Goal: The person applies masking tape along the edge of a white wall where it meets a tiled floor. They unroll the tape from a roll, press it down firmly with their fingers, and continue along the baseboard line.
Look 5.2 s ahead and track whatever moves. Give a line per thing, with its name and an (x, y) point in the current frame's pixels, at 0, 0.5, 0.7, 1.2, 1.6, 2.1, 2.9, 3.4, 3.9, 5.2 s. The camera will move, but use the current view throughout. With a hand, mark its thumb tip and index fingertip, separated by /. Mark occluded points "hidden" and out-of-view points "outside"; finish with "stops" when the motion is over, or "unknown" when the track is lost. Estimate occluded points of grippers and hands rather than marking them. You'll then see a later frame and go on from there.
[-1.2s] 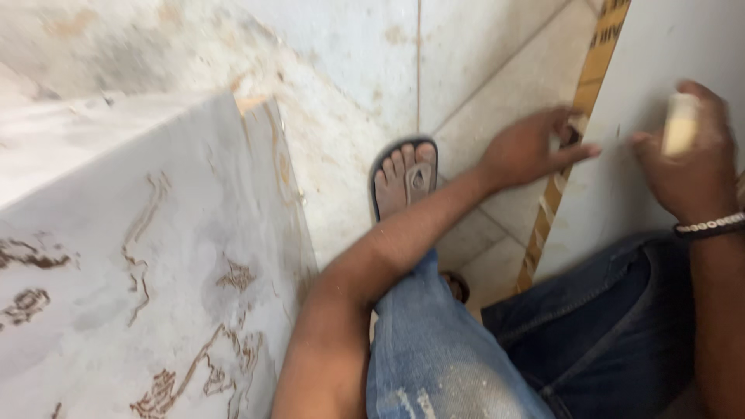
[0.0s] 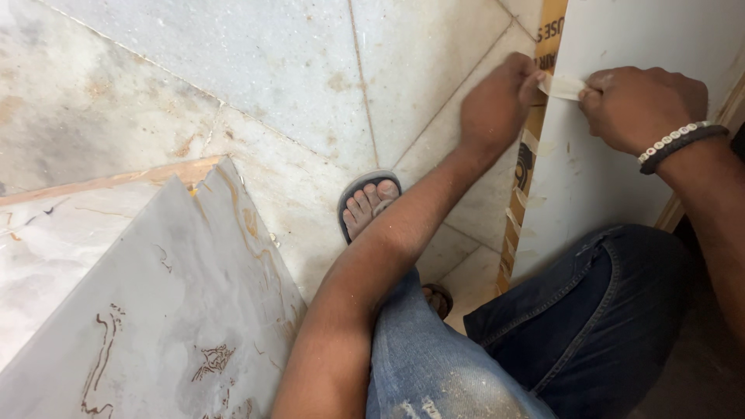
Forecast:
roll of cream masking tape: (585, 91) (630, 109) (576, 112) (571, 96) (571, 94) (646, 68) (589, 75) (613, 4) outside (604, 70)
left hand: (545, 71)/(528, 76) (557, 82)/(536, 102) (536, 83)/(544, 90) (541, 80)/(526, 78) (544, 87)/(534, 88) (567, 80)/(546, 75) (585, 92)/(566, 59) outside outside (591, 76)/(575, 50)
right hand: (592, 96)/(599, 117) (647, 124)/(637, 134) (593, 120)/(600, 142) (579, 99)/(588, 104) (573, 97)/(588, 109) (575, 104)/(582, 109) (579, 111)/(611, 13) (613, 19)/outside outside (590, 106)/(616, 14)

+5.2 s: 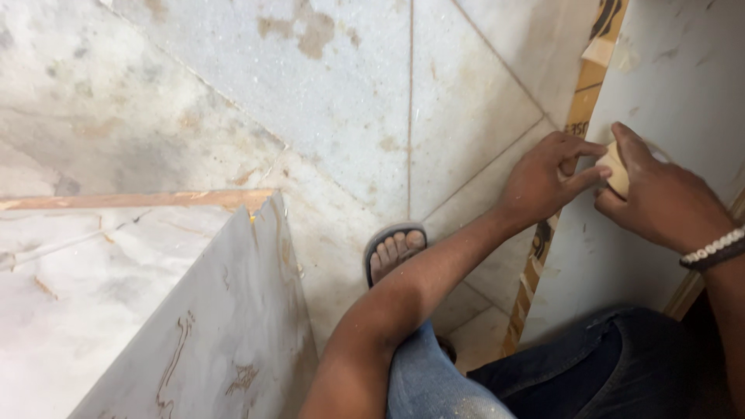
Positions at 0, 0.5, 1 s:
roll of cream masking tape: (618, 169) (606, 141) (613, 139)
left hand: (607, 173)/(593, 148) (571, 115)/(561, 113) (577, 118)/(568, 117)
right hand: (604, 197)/(630, 124) (618, 164)/(618, 150) (626, 140)/(625, 154)

